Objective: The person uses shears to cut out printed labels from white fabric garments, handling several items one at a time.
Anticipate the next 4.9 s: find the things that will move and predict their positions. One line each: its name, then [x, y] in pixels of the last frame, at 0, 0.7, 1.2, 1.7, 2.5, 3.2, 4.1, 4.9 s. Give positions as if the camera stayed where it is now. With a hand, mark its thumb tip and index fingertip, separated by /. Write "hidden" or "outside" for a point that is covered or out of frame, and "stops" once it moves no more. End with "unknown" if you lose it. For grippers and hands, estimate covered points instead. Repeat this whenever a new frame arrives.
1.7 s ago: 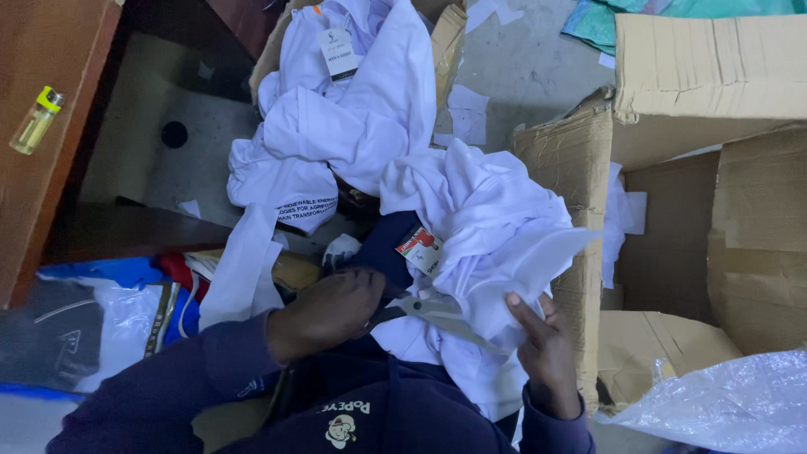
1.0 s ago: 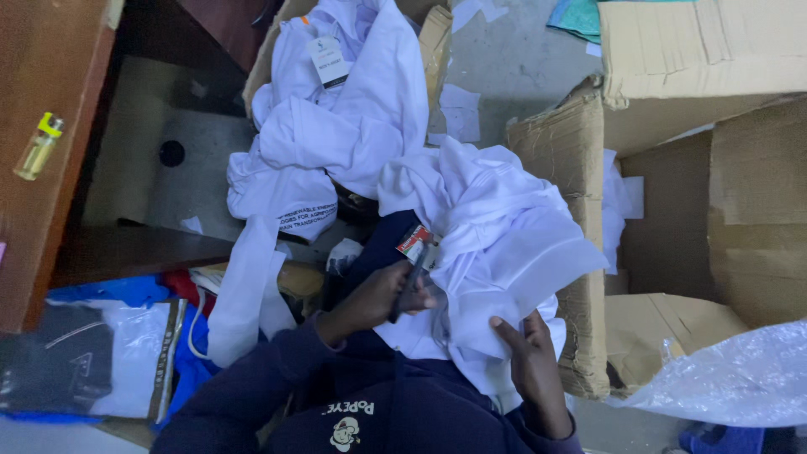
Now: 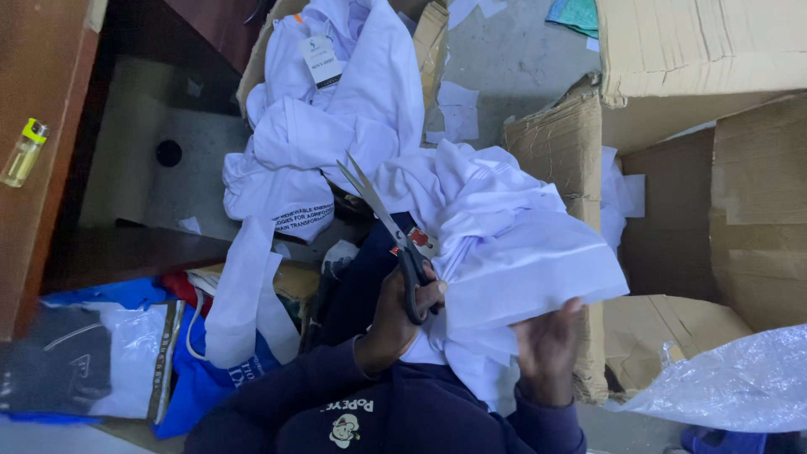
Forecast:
large dark-handled shears: [402, 241] [514, 226] [382, 319] [397, 307] [423, 312] [441, 306] [461, 310] [489, 192]
white printed shirt with green sticker: [477, 233] [466, 257] [472, 247] [471, 244] [472, 239] [472, 237] [478, 240] [479, 272]
white backing sheet: [536, 284] [535, 292] [546, 289] [538, 302] [523, 326] [510, 328] [497, 345] [690, 238]
left hand: [445, 285]/[434, 281] [468, 253]/[473, 222] [355, 356]/[349, 352] [357, 341]/[354, 324] [386, 335]/[380, 324] [393, 321]/[394, 313] [420, 332]/[419, 317] [479, 242]/[459, 191]
right hand: [576, 300]/[555, 262] [468, 315]/[482, 335] [485, 317]/[506, 279] [477, 323]/[492, 297] [452, 346]/[463, 322] [469, 358]/[471, 333] [457, 332]/[474, 307] [671, 283]/[660, 273]

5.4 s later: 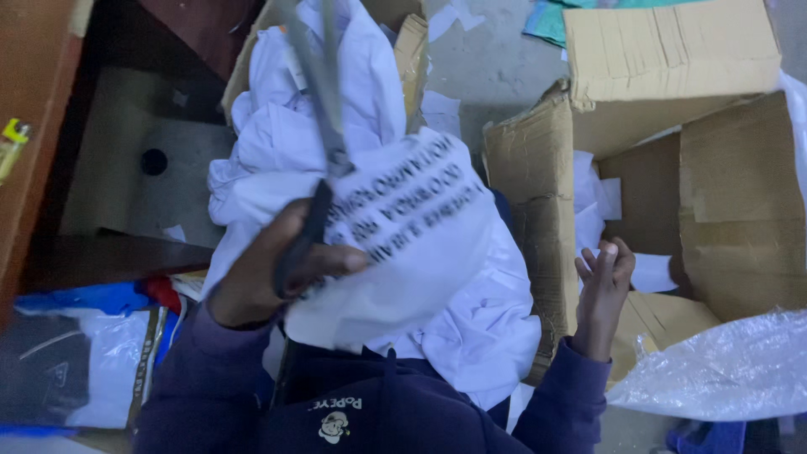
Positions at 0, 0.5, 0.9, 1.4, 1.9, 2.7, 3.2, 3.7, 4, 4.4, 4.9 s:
large dark-handled shears: [335, 161] [369, 244] outside outside outside outside outside outside outside hidden hidden
white printed shirt with green sticker: [410, 259] [436, 274] [414, 255] [407, 244] [406, 243] [413, 251] [481, 297] hidden hidden hidden hidden
pink thread snips: hidden outside outside outside [92, 249] [163, 233] [261, 211] [304, 314] [350, 262] [390, 275] [445, 291]
white shirt with black lettering: [289, 166] [289, 166] [289, 166] [289, 166] [289, 166] [267, 168] [426, 158] [511, 265] [447, 268] [451, 271] [442, 262]
left hand: [397, 260]/[393, 231] [402, 273]/[386, 264] [21, 237]/outside outside [116, 256]/[110, 237] [216, 149]/[215, 164] [348, 167]/[346, 190] [390, 291]/[332, 308] [370, 270]/[356, 246] [448, 359]/[473, 323] [447, 306]/[467, 272]
right hand: [616, 247]/[618, 242] [445, 299]/[466, 264] [412, 291]/[413, 267] [393, 288]/[401, 265] [390, 285]/[399, 265] [391, 276]/[393, 268] [444, 230]/[401, 211] [613, 328]/[655, 269] [504, 297]/[512, 270] [532, 293]/[494, 292] [496, 288]/[504, 273]

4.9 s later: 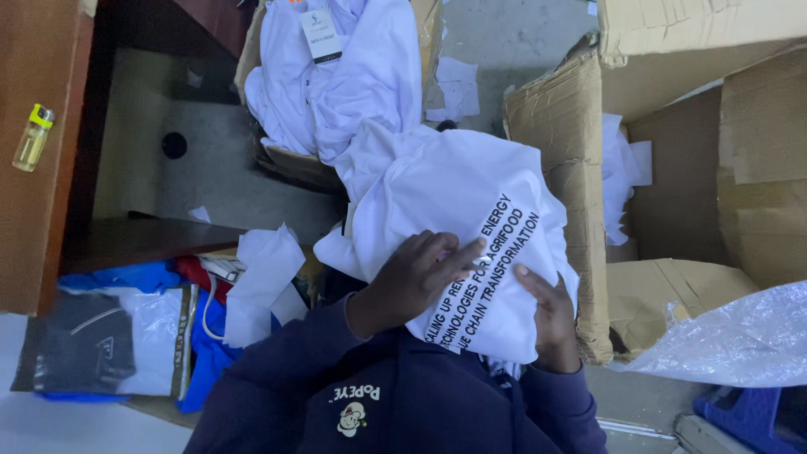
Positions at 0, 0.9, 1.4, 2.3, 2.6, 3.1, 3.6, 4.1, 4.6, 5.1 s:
pink thread snips: [464, 261] [465, 235] [468, 237] [481, 233] [503, 286] [471, 245] [507, 248] [499, 246] [509, 243] [501, 234]
left hand: [466, 277]/[486, 242] [467, 270]/[476, 254] [470, 270]/[481, 256] [458, 259]/[469, 241] [491, 299]/[503, 282] [464, 272]/[473, 239] [494, 268]/[504, 244] [484, 272]/[491, 248] [488, 268]/[494, 254] [478, 260]/[483, 240]
right hand: [517, 257]/[524, 242] [512, 252]/[511, 235] [512, 253]/[508, 227] [523, 275]/[511, 255] [607, 234]/[540, 242] [535, 259]/[528, 248] [541, 255]/[523, 249] [528, 252]/[526, 246] [530, 278]/[530, 257] [511, 300]/[516, 272]

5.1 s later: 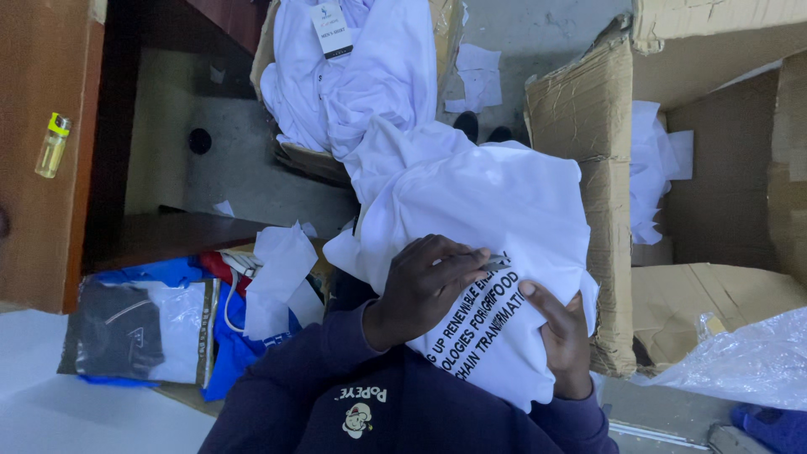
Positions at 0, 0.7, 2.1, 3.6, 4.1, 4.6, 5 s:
pink thread snips: [489, 265] [481, 258] [483, 257] [485, 250] stops
white shirt with black lettering: [477, 240] [480, 232] [482, 229] stops
left hand: [483, 272]/[487, 253] [475, 266]/[488, 239] [479, 264]/[491, 237] stops
right hand: [520, 313]/[526, 284] [530, 287]/[537, 253] [535, 291]/[534, 258] [505, 238]/[514, 206] [505, 244]/[516, 207] stops

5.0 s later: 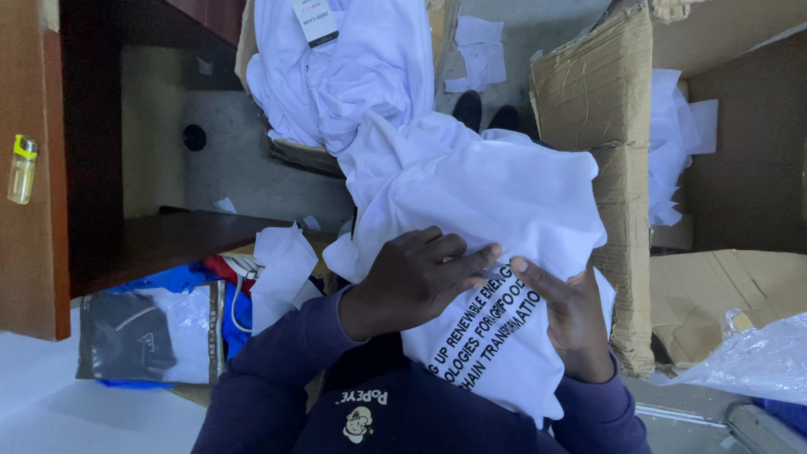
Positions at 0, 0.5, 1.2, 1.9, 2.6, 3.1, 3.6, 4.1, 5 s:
pink thread snips: [488, 270] [488, 267] [482, 273] [487, 275] [495, 276] [489, 301] [489, 294] stops
left hand: [482, 280]/[499, 252] [477, 275]/[497, 251] [475, 282]/[492, 256] [480, 287]/[498, 263] [483, 282]/[502, 265] [483, 310]/[503, 283] [479, 304]/[498, 280] [481, 302]/[502, 281] [477, 301]/[494, 279]
right hand: [514, 260]/[521, 225] [512, 262]/[517, 226] [517, 261]/[526, 235] [518, 260]/[527, 223] [515, 264]/[516, 223] [513, 308]/[520, 266] [518, 301]/[525, 260] stops

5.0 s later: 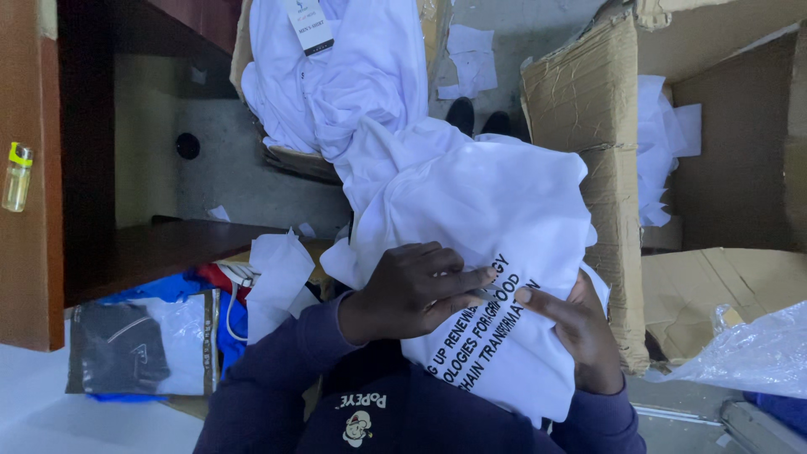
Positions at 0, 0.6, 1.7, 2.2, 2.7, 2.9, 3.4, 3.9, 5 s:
pink thread snips: [485, 291] [490, 291] [489, 288] [500, 312] [514, 304] [513, 305] [509, 300] stops
left hand: [475, 299]/[492, 277] [478, 297]/[495, 278] [477, 292]/[495, 275] [500, 324]/[512, 289] [507, 315]/[517, 287] [506, 317]/[519, 287] [509, 312]/[516, 285] [503, 305]/[512, 288] [499, 300]/[511, 282]
right hand: [511, 296]/[515, 259] [513, 294]/[519, 257] [513, 295]/[515, 256] [539, 322]/[548, 267] [549, 296]/[544, 271] [548, 298]/[539, 273] [543, 293]/[526, 265] [536, 293]/[524, 269] [537, 297]/[535, 264]

